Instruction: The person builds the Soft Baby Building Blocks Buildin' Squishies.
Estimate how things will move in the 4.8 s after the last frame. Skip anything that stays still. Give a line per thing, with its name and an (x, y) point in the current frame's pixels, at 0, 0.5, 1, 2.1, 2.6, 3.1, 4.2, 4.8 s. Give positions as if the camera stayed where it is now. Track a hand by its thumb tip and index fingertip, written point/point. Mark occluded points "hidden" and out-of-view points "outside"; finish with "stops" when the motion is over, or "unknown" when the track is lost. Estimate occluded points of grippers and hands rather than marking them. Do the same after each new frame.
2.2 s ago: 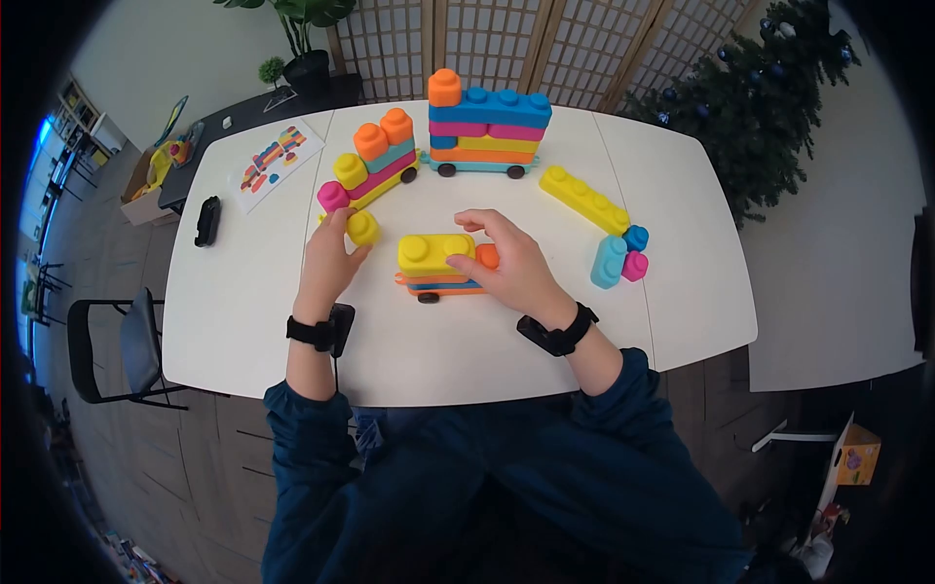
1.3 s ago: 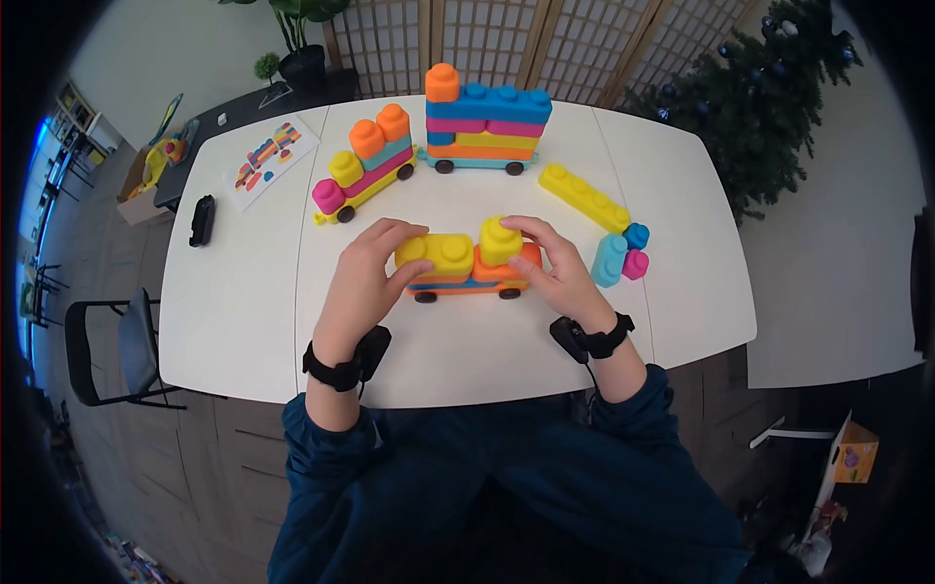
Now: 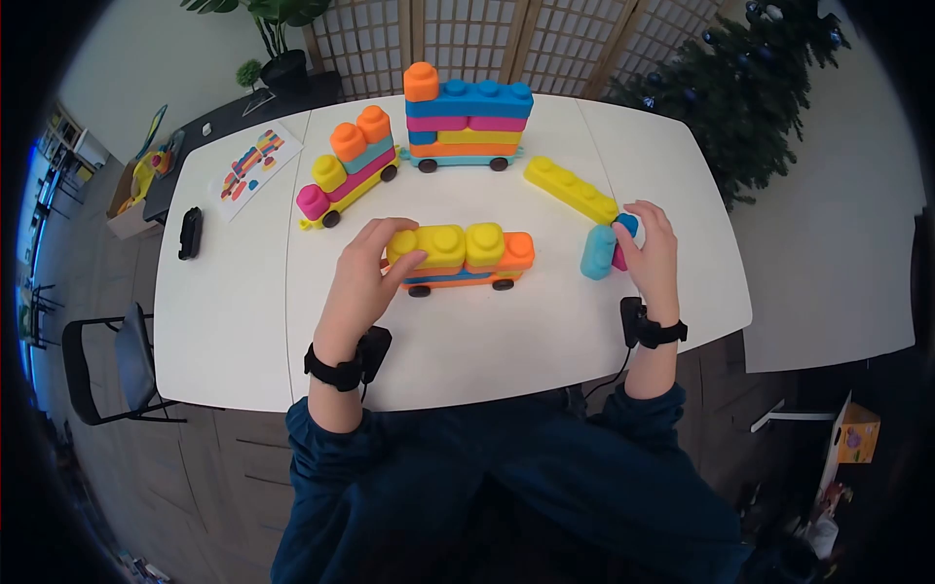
small blue single-stud block: (625, 225) (633, 207) (524, 239) (520, 259) stops
long yellow four-stud block: (571, 190) (571, 190) (571, 190) (569, 186) (484, 204) (462, 232) (470, 233) (472, 234)
left hand: (421, 250)/(413, 224) (418, 250)/(412, 224) (420, 249)/(413, 224) (420, 248)/(410, 222) (378, 232)/(371, 190) (395, 232)/(393, 203) (411, 244)/(400, 209) (422, 234)/(413, 208)
right hand: (616, 222)/(626, 203) (631, 210)/(643, 197) (522, 245)/(526, 219) (590, 208)/(591, 179) (530, 228)/(519, 176) (501, 251)/(482, 197) (506, 252)/(496, 203) (590, 256)/(610, 254)

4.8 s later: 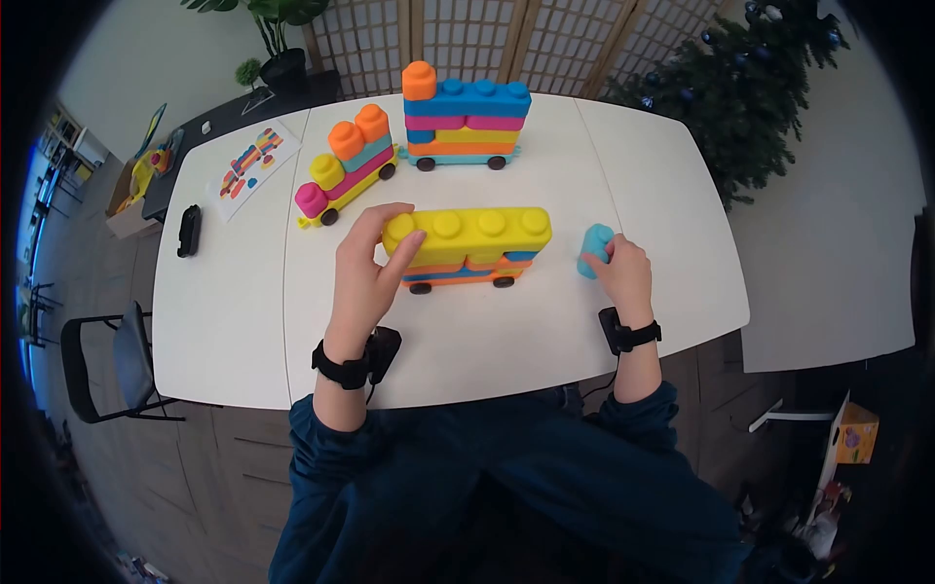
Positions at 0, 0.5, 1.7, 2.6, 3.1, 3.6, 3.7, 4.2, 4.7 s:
orange-based toy block wagon: (463, 263) (464, 262) (461, 259) (461, 260) (461, 260) (466, 250) (470, 250) (590, 188) (584, 180)
small blue single-stud block: (519, 255) (519, 255) (519, 255) (519, 255) (519, 255) (521, 256) (527, 257) (625, 218) (613, 206)
long yellow four-stud block: (467, 231) (464, 239) (466, 247) (466, 249) (466, 250) (468, 248) (472, 247) (591, 175) (585, 168)
light blue two-stud block: (593, 250) (480, 198) (472, 217) (471, 217) (471, 217) (470, 216) (476, 215) (611, 156) (601, 143)
small pink single-stud block: (621, 254) (621, 254) (621, 254) (554, 207) (538, 215) (538, 215) (543, 216) (653, 195) (639, 178)
right hand: (586, 255)/(607, 253) (521, 198)/(517, 168) (514, 225)/(510, 176) (554, 226)/(558, 180) (529, 242)/(525, 185) (513, 285)/(504, 239) (514, 283)/(503, 238) (592, 235)/(603, 203) (586, 228)/(595, 206)

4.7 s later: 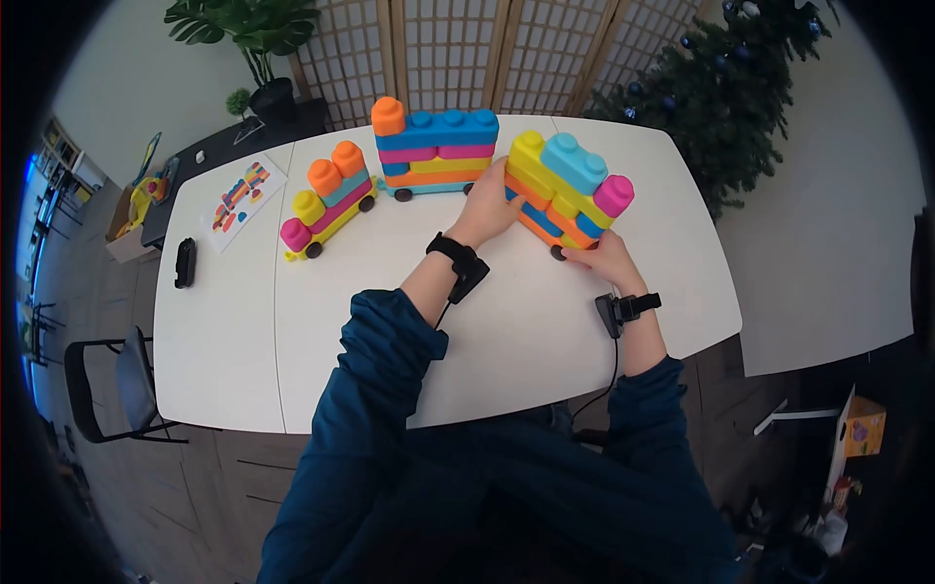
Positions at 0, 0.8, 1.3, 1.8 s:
left hand: (524, 194)/(510, 153) (226, 396)/(244, 398) (204, 405)/(229, 407) (205, 388)/(227, 392)
right hand: (563, 249)/(573, 226) (671, 351)/(661, 359) (674, 349)/(660, 364) (659, 326)/(649, 342)

